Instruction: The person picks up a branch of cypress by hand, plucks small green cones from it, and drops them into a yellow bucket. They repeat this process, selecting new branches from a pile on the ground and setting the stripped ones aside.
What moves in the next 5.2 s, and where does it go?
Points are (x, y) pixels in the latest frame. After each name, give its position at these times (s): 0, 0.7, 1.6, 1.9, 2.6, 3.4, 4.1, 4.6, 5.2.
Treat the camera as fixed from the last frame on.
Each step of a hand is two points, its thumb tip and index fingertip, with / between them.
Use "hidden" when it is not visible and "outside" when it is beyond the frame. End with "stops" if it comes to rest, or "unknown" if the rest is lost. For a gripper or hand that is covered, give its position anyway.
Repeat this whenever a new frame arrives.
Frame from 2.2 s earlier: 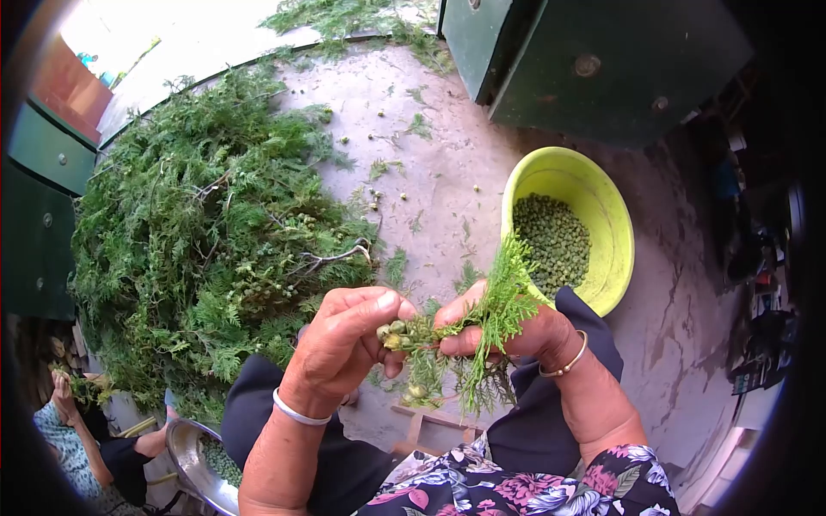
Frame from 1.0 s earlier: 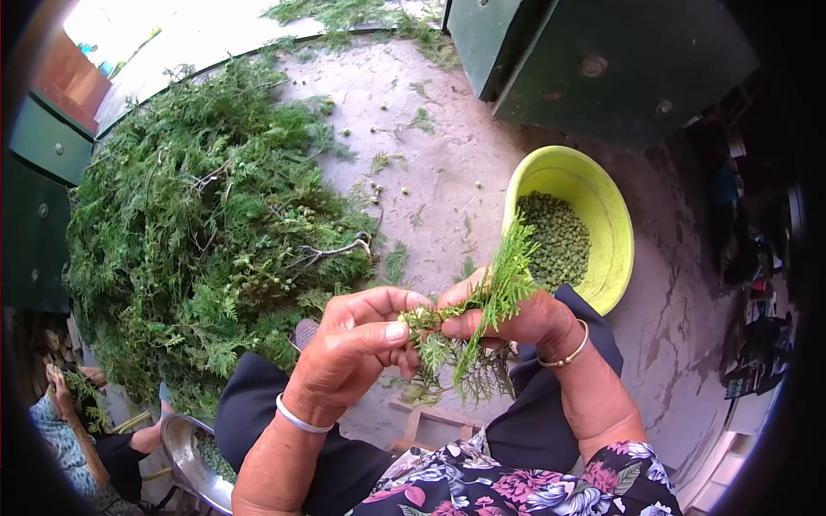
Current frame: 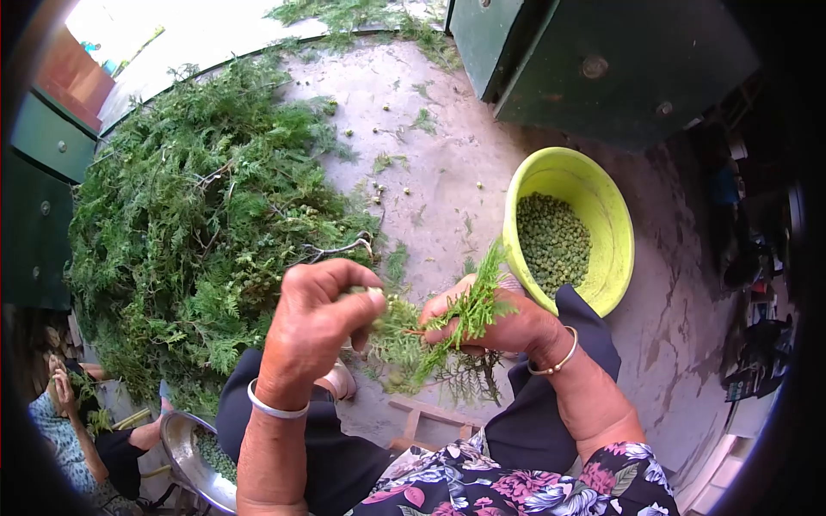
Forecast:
leafy cypress sprig: (462, 322) (484, 298) (489, 292) (480, 294) (479, 275) (462, 276) (489, 281) (491, 273) (496, 275)
left hand: (376, 297)/(378, 292) (361, 266)/(373, 270) (423, 291)/(430, 283) (394, 267)/(394, 278) (391, 277)/(430, 287) (397, 275)/(399, 277) (432, 297)/(433, 291) (437, 314)/(436, 306) (428, 297)/(434, 291)
right hand: (430, 338)/(431, 335) (447, 306)/(443, 305) (458, 298)/(447, 304) (450, 296)/(441, 299) (460, 270)/(449, 273) (438, 303)/(426, 283) (466, 308)/(465, 303) (465, 307)/(458, 289) (469, 311)/(465, 293)

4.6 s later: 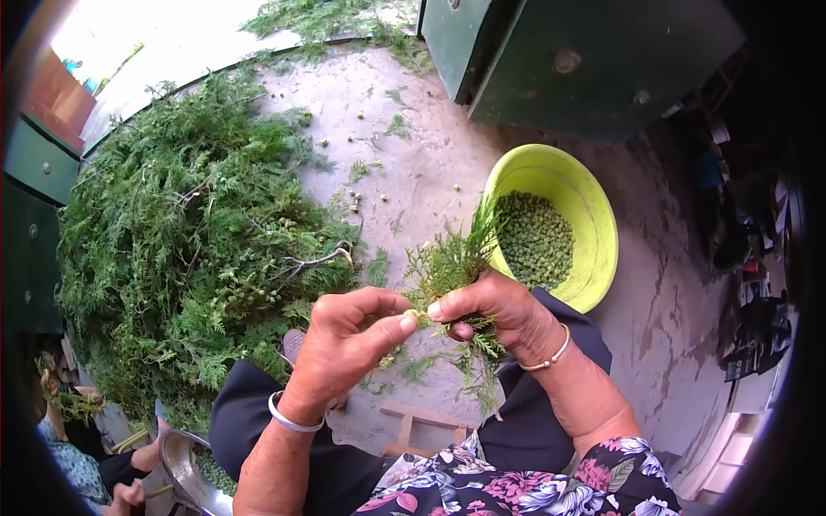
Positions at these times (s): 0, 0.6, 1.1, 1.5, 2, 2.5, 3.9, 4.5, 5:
leafy cypress sprig: (460, 277) (466, 278) (457, 285) (474, 264) (437, 231) (545, 220) hidden hidden hidden
cone-laden cypress branch: (389, 344) (389, 344) (389, 344) (389, 344) (389, 344) (389, 344) (378, 327) (382, 292) (388, 203)
handful of green cones: (375, 347) (371, 342) (377, 344) (285, 271) (627, 252) hidden hidden hidden hidden
left hand: (408, 321)/(407, 313) (397, 304)/(404, 298) (401, 309)/(406, 309) (254, 244)/(289, 230) (659, 185)/(623, 167) (531, 264)/(475, 217) (345, 336)/(340, 337) (346, 303)/(343, 309) (399, 297)/(398, 270)
right hand: (435, 313)/(427, 295) (439, 316)/(435, 298) (433, 323)/(420, 307) (440, 283)/(437, 270) (426, 269)/(423, 249) (520, 213)/(512, 214) (497, 252)/(484, 260) (454, 259)/(444, 267) (404, 201)/(396, 219)

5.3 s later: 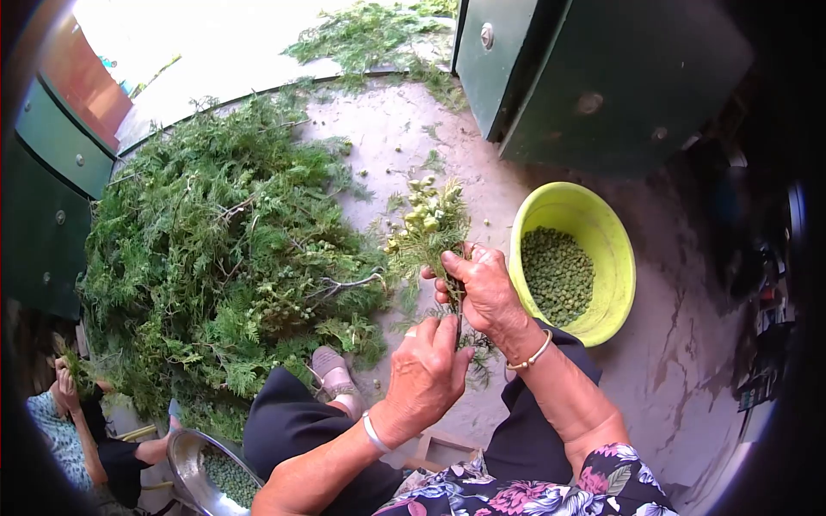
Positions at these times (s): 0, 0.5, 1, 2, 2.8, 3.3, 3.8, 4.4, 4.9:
cone-laden cypress branch: (432, 232) (414, 255) (428, 265) (443, 263) (448, 269) (454, 263) (488, 241) (452, 269) (464, 247)
handful of green cones: hidden hidden hidden hidden hidden hidden hidden (434, 348) (443, 334)
left hand: (463, 349)/(454, 317) (360, 301)/(360, 300) (395, 294)/(416, 314) (457, 350)/(447, 340) (465, 335)/(461, 338) (450, 333)/(436, 325) (461, 339)/(460, 350) (443, 313)/(445, 327) (434, 299)/(455, 318)
right hand: (441, 253)/(437, 253) (439, 270)/(448, 277) (452, 271)/(465, 279) (465, 276)/(476, 277) (474, 279)/(487, 280) (477, 273)/(490, 275) (506, 250)/(515, 251) (478, 277)/(489, 276) (489, 260)/(500, 261)

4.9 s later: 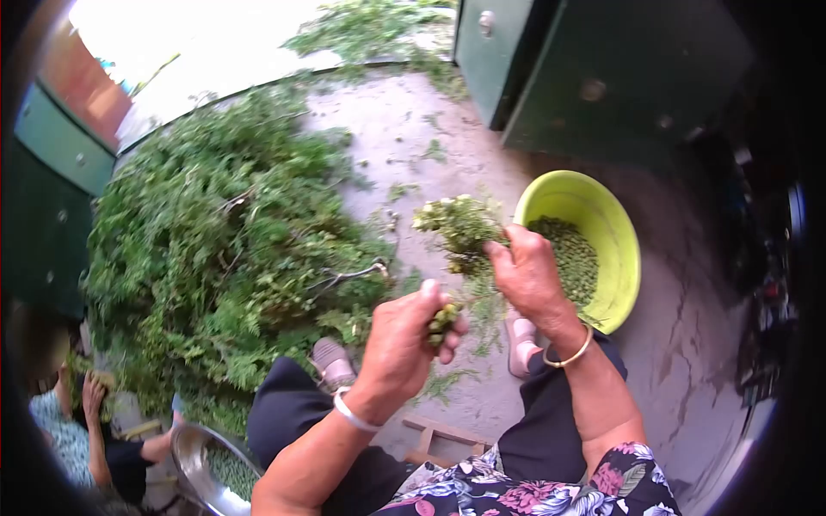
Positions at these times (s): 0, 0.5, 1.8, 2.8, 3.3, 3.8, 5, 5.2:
cone-laden cypress branch: (465, 232) (488, 228) (476, 242) (450, 300) (443, 302) (457, 281) (476, 286) (476, 290)
handful of green cones: (443, 321) hidden (416, 326) hidden hidden hidden (393, 287) (412, 293)
left hand: (432, 284)/(455, 304) (491, 314)/(482, 325) (429, 286)/(427, 291) (442, 293)/(419, 282) (430, 297)/(424, 300) (424, 287)/(427, 285) (387, 247)/(407, 249) (397, 250)/(429, 256)
right hand: (490, 245)/(501, 246) (514, 234)/(521, 238) (514, 241)/(501, 241) (460, 312)/(463, 323) (451, 317)/(450, 322) (471, 283)/(486, 294) (486, 288)/(497, 296) (485, 288)/(491, 292)

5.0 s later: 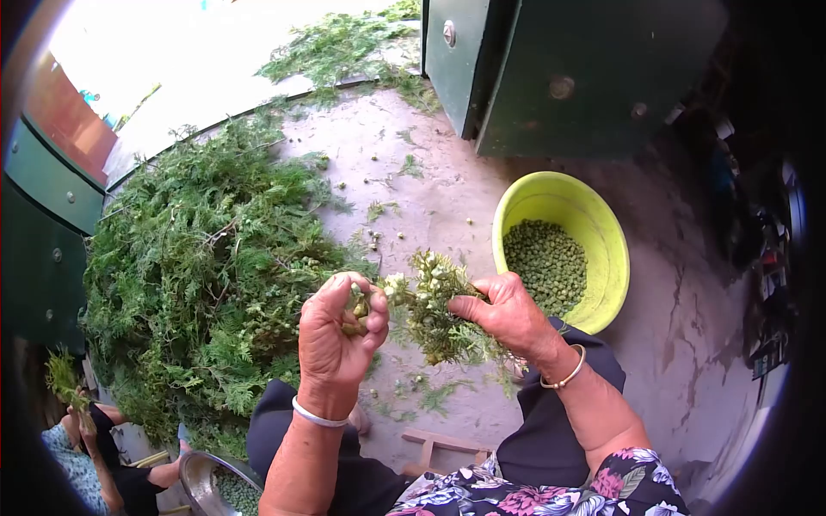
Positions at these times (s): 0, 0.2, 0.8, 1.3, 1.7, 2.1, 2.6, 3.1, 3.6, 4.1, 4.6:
cone-laden cypress branch: (441, 304) (441, 308) (428, 322) (434, 328) (429, 326) (430, 323) (424, 318) (426, 298) (401, 295) (439, 249) (399, 245)
handful of green cones: (356, 313) (375, 317) hidden hidden hidden (360, 333) (335, 319) (313, 306) (593, 237) hidden hidden
left hand: (345, 277)/(365, 277) (355, 278)/(387, 282) (403, 305)/(397, 294) (415, 325)/(407, 314) (394, 315)/(395, 319) (360, 298)/(370, 303) (412, 328)/(402, 318) (305, 279)/(314, 271) (575, 155)/(556, 165) (349, 256)/(355, 259) (399, 294)/(387, 271)
right hand: (450, 306)/(465, 312) (449, 306)/(458, 309) (430, 329)/(449, 329) (434, 335)/(451, 331) (437, 331)/(449, 328) (437, 328)/(454, 328) (436, 329)/(450, 327) (438, 301)/(455, 319) (432, 311)/(425, 288) (461, 242)/(470, 264) (421, 253)/(412, 267)

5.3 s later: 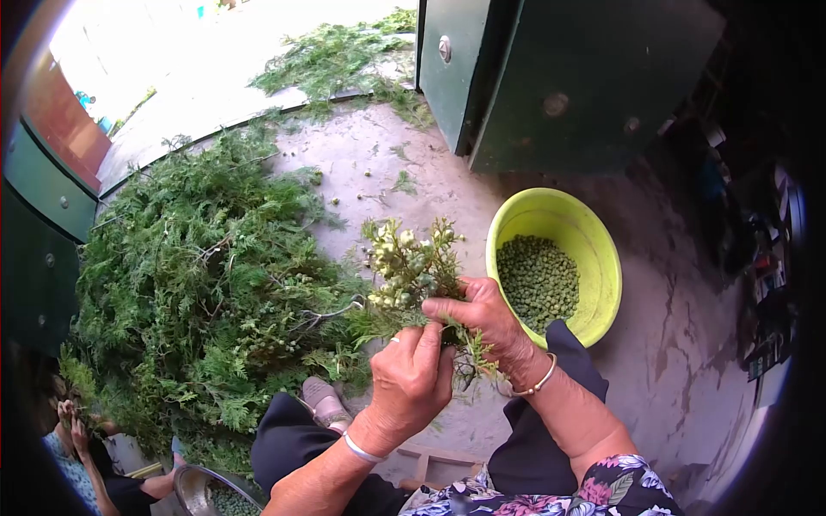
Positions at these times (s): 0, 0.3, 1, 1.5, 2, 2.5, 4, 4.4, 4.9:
cone-laden cypress branch: (416, 273) (414, 286) (417, 317) (417, 313) (427, 297) (411, 300) (420, 309) (434, 305) (408, 324)
left hand: (443, 350)/(440, 325) (413, 320)/(398, 303) (393, 314)/(393, 299) (375, 307)/(381, 306) (365, 318)/(372, 317) (401, 326)/(384, 317) (398, 333)/(395, 327) (325, 303)/(337, 303) (346, 297)/(367, 301)
right hand: (429, 307)/(419, 299) (423, 313)/(410, 306) (427, 333)/(413, 327) (427, 328)/(414, 317) (438, 305)/(428, 303) (422, 327)/(409, 314) (438, 322)/(429, 320) (460, 324)/(466, 318) (434, 332)/(424, 332)

